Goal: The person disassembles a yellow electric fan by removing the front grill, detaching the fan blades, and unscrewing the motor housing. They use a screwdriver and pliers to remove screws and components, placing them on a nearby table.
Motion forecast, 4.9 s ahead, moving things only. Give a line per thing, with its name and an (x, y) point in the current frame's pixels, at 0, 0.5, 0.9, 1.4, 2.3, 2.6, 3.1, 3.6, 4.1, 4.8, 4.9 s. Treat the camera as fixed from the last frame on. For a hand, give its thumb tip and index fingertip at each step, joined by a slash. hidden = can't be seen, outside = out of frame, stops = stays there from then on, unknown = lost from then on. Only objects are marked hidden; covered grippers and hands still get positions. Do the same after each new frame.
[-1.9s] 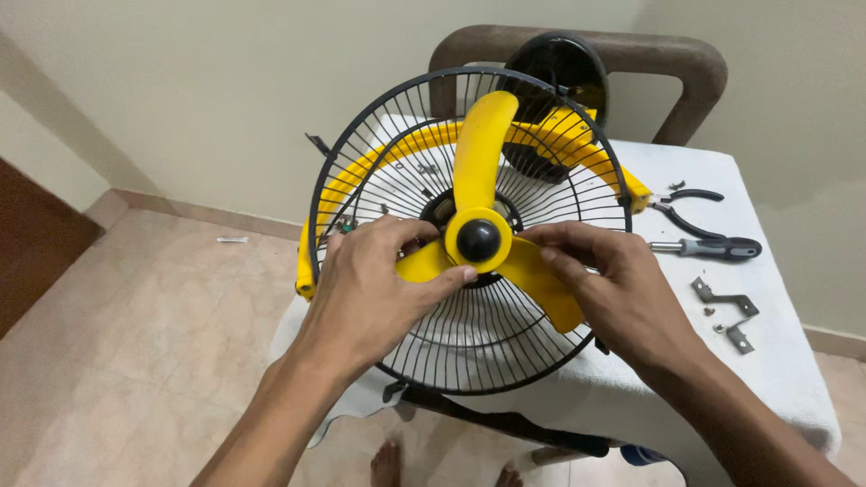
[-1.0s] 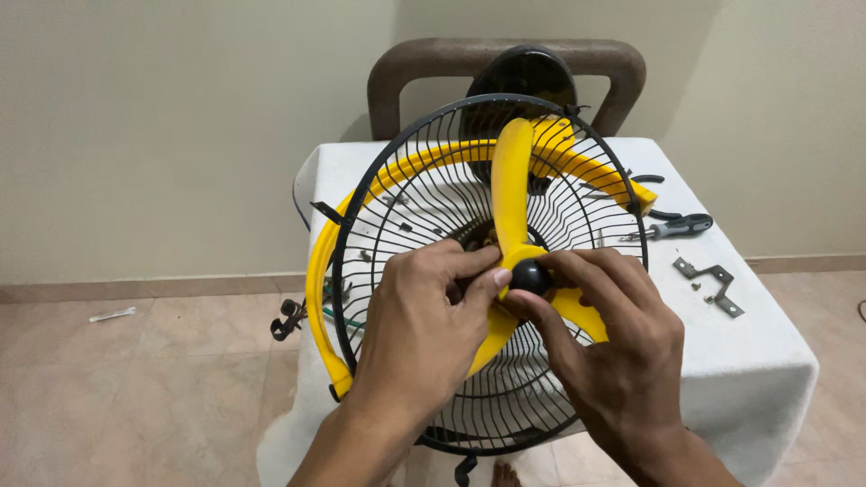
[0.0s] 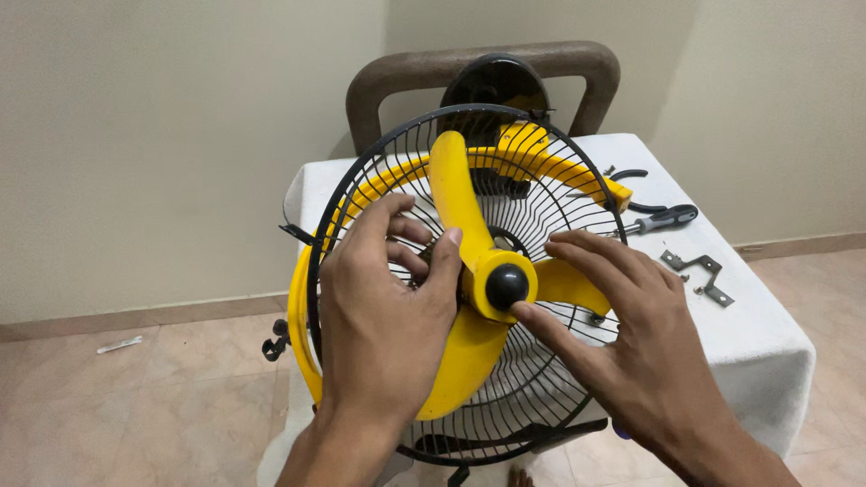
yellow fan with black wire grill: (467, 271) (467, 271) (467, 271) (467, 271) (467, 271) (468, 263) (469, 263) (457, 249) (458, 266) (445, 260) (441, 258)
grey and black screwdriver: (658, 221) (658, 221) (658, 221) (658, 221) (658, 221) (658, 221) (658, 221) (658, 221) (656, 223) (654, 244) (653, 242)
left hand: (454, 240)/(414, 205) (233, 232)/(239, 221) (345, 298)/(312, 254) (429, 339)/(407, 267) (316, 264)/(275, 249) (359, 211)/(375, 266) (368, 211)/(388, 246) (349, 169)/(293, 171) (636, 197)/(614, 109) (642, 211)/(591, 182) (643, 210)/(591, 185)
right hand: (525, 321)/(553, 255) (606, 301)/(637, 231) (571, 353)/(585, 244) (522, 415)/(554, 307) (625, 268)/(653, 233) (476, 317)/(542, 264) (450, 265)/(521, 247) (662, 222)/(668, 230) (684, 230)/(662, 196) (690, 236)/(677, 279) (691, 233)/(675, 276)

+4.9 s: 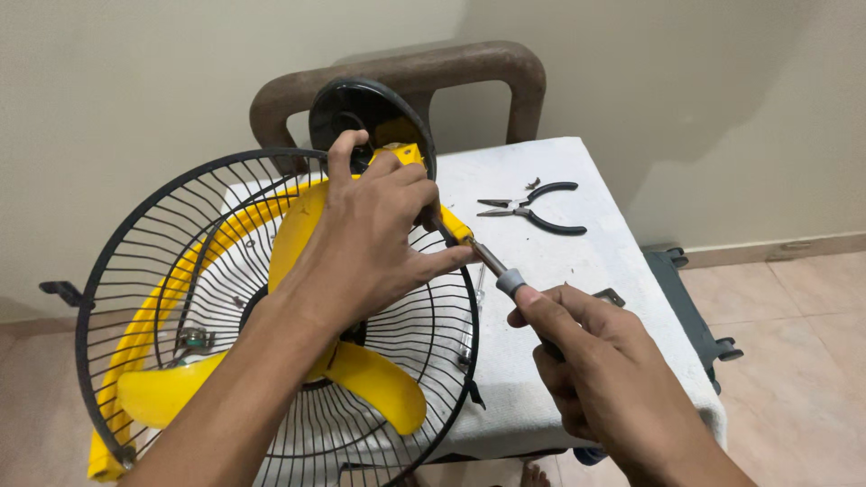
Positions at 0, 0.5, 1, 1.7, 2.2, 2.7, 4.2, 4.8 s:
grey and black screwdriver: (516, 287) (501, 290) (499, 287) (463, 285) (453, 294) (511, 270) (639, 325) (697, 322)
left hand: (478, 259)/(427, 231) (472, 261)/(429, 227) (448, 240)/(441, 222) (442, 237)/(435, 221) (444, 238)/(438, 223) (447, 238)/(441, 221) (481, 239)/(486, 250) (535, 277)/(547, 281)
right hand: (527, 286)/(519, 332) (531, 276)/(491, 312) (513, 296)/(518, 294) (536, 251)/(468, 283) (478, 261)/(429, 292) (532, 273)/(543, 280) (675, 330)/(663, 330) (725, 323)/(700, 322)

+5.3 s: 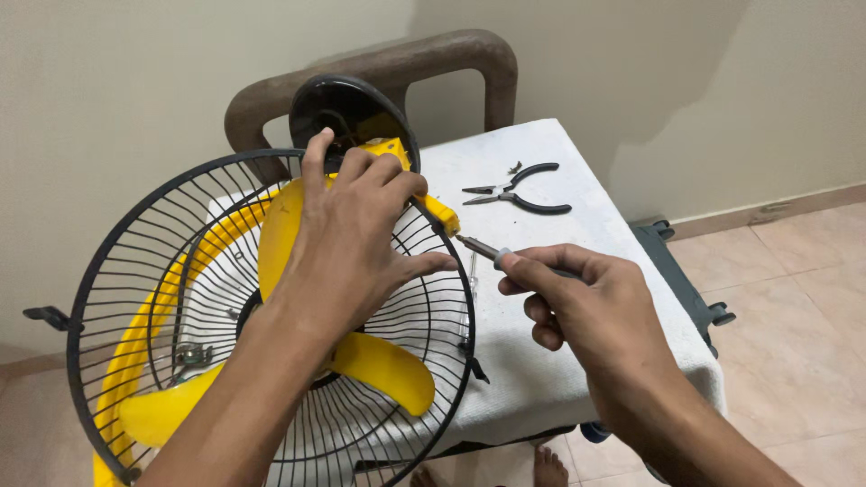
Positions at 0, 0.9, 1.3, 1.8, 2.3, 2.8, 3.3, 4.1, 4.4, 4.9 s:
left hand: (452, 270)/(418, 192) (466, 260)/(419, 213) (438, 232)/(418, 198) (438, 236)/(419, 203) (439, 239)/(422, 203) (439, 237)/(422, 205) (444, 246)/(425, 193) (441, 230)/(460, 224) (443, 233)/(462, 223) (452, 237)/(466, 224)
right hand: (506, 257)/(503, 274) (495, 268)/(487, 274) (504, 266)/(498, 253) (501, 284)/(487, 242) (498, 273)/(470, 258) (514, 247)/(480, 276) (517, 245)/(524, 287) (517, 243)/(516, 289) (516, 253)/(516, 283) (525, 247)/(510, 266)

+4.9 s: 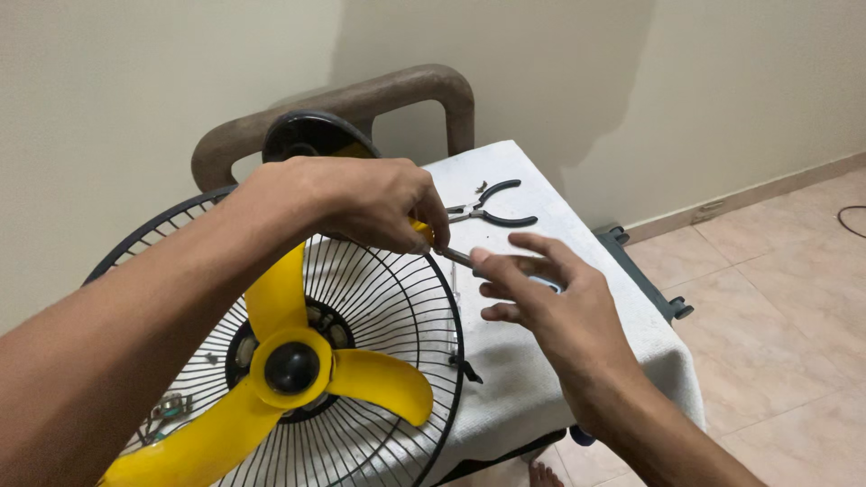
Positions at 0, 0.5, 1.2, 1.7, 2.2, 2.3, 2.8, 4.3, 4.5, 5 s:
yellow fan with black wire grill: (271, 335) (268, 340) (268, 340) (262, 349) (216, 371) (216, 371) (206, 406) (211, 393) (216, 393) (223, 399)
grey and black screwdriver: (498, 269) (588, 289) (557, 232) (417, 183) (424, 181) (384, 264) outside outside outside outside
small yellow plastic clip: (425, 235) (462, 265) (508, 302) stops
small metal screw: (437, 249) (496, 269) (496, 269) (496, 269) (496, 269) hidden hidden hidden hidden hidden
left hand: (429, 254)/(441, 241) (471, 267)/(479, 263) (419, 267)/(406, 226) (51, 356)/(115, 375) outside/(31, 385) outside/(22, 392) outside outside stops
right hand: (498, 255)/(487, 276) (613, 276)/(586, 297) (533, 222)/(529, 250) (374, 201)/(392, 220) (410, 175)/(414, 205) (367, 280)/(380, 290) outside outside outside outside

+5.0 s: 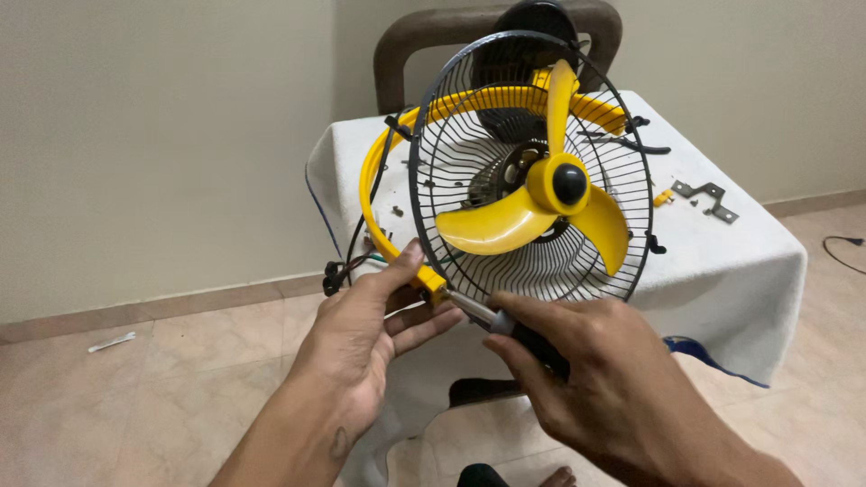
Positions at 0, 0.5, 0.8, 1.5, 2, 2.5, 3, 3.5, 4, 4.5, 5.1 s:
yellow fan with black wire grill: (521, 176) (513, 175) (512, 176) (506, 177) stops
grey and black screwdriver: (506, 326) (507, 326) (508, 322) (498, 341) (491, 345) (493, 331) (493, 320) (489, 340) (493, 338) (495, 350) (558, 322)
left hand: (414, 242)/(427, 267) (409, 240)/(424, 264) (409, 243)/(422, 265) (399, 247)/(419, 267) (401, 251)/(413, 268) (406, 250)/(421, 262) (395, 248)/(413, 268) (397, 248)/(418, 263) (399, 248)/(417, 268) (397, 250)/(415, 266) (373, 238)/(394, 257)
right hand: (491, 331)/(492, 335) (481, 298)/(494, 303) (490, 317)/(502, 311) (490, 345)/(495, 326) (504, 312)/(463, 351) (477, 345)/(475, 347) (496, 319)/(489, 314) (495, 325)/(499, 332) (511, 319)/(503, 331) (512, 395)/(512, 354) (485, 337)/(517, 323)

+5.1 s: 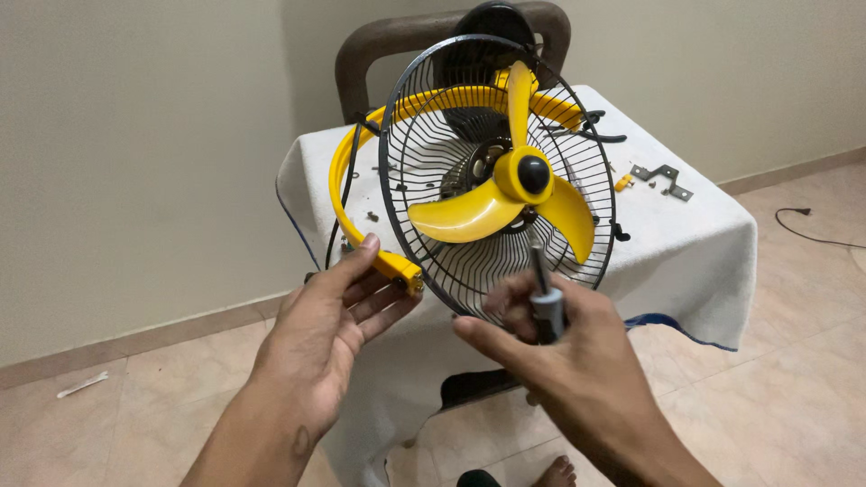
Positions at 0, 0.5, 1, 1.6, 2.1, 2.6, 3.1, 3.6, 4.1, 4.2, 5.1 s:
grey and black screwdriver: (547, 306) (452, 287) (482, 320) (476, 315) (482, 306) (492, 316) (485, 319) (538, 318) (445, 282) (448, 282) (435, 281)
left hand: (364, 236)/(385, 255) (364, 234)/(392, 255) (419, 288)/(361, 218) (418, 284)/(422, 254) (418, 283)/(424, 257) (416, 290)/(419, 262) (416, 294)/(401, 244) (358, 259)/(362, 233) (371, 225)/(398, 255) (367, 222)/(397, 251) (372, 216)/(392, 253)
right hand: (478, 325)/(508, 311) (425, 303)/(436, 277) (469, 323)/(474, 356) (463, 310)/(481, 359) (485, 293)/(482, 325) (494, 307)/(494, 301) (489, 319)/(487, 315) (531, 300)/(520, 314) (411, 292)/(429, 257) (416, 291)/(426, 266) (405, 296)/(407, 247)

